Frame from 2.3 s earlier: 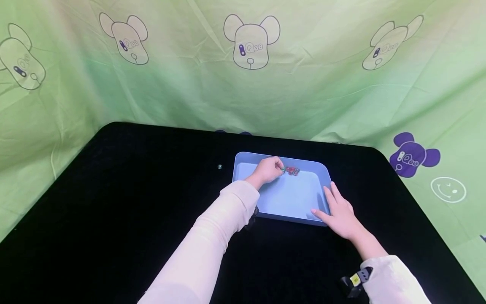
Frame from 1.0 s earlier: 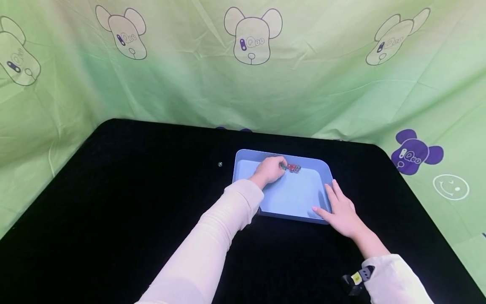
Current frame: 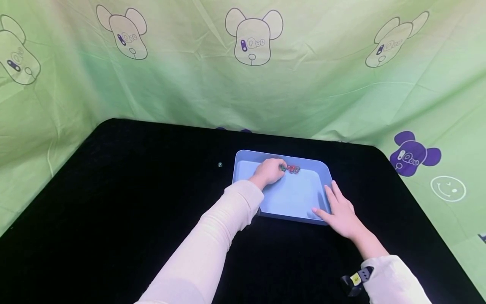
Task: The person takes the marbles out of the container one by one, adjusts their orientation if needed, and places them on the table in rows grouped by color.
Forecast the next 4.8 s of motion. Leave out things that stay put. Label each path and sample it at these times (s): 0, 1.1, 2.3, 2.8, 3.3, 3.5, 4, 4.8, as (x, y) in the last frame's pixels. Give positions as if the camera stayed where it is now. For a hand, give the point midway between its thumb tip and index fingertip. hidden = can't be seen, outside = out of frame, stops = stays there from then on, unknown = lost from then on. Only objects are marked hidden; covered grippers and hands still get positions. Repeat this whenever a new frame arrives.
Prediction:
green glass marble: (282, 168) (282, 170) (273, 171) (275, 173) (267, 172) (263, 171) (253, 166) (236, 166)
left hand: (298, 170) (297, 172) (286, 171) (287, 173) (280, 173) (277, 172) (266, 168) (249, 167)

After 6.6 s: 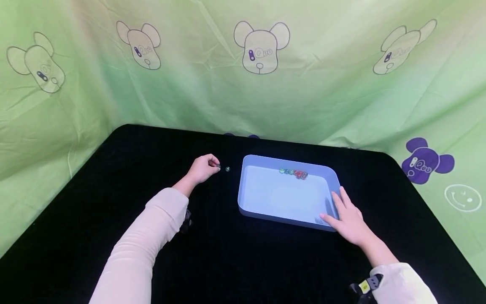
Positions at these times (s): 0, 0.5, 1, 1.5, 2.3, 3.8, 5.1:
left hand: (232, 167) (227, 167) (226, 166) (226, 167) (225, 168) (231, 164) (254, 165)

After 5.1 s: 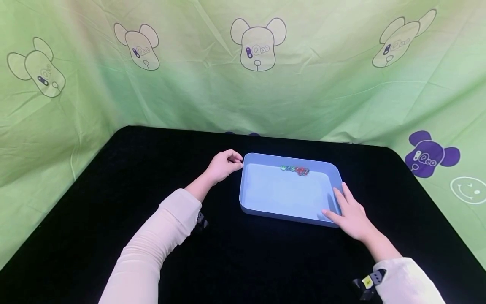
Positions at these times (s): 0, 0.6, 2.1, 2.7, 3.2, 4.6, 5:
left hand: (255, 163) (266, 164) (293, 165) (297, 165) stops

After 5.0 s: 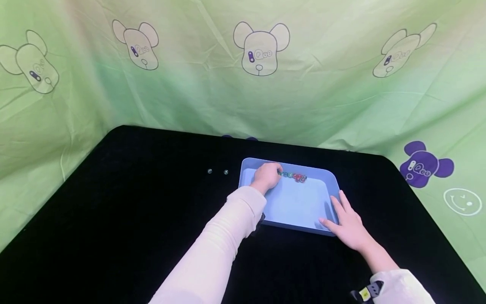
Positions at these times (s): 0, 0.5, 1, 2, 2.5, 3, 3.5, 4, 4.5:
green glass marble: (279, 173) (279, 174) (279, 176) (268, 178) (258, 178) (247, 176) (235, 173) (221, 168) (206, 166)
left hand: (294, 173) (292, 176) (291, 176) (282, 179) (271, 179) (261, 177) (249, 174) (235, 169) (220, 166)

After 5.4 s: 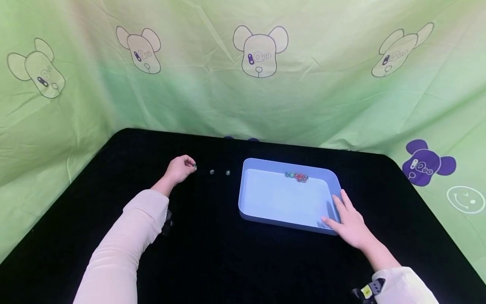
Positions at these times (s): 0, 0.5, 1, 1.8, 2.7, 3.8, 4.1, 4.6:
left hand: (208, 167) (207, 168) (208, 169) (207, 169) (210, 170) (238, 174) (248, 174) (262, 175)

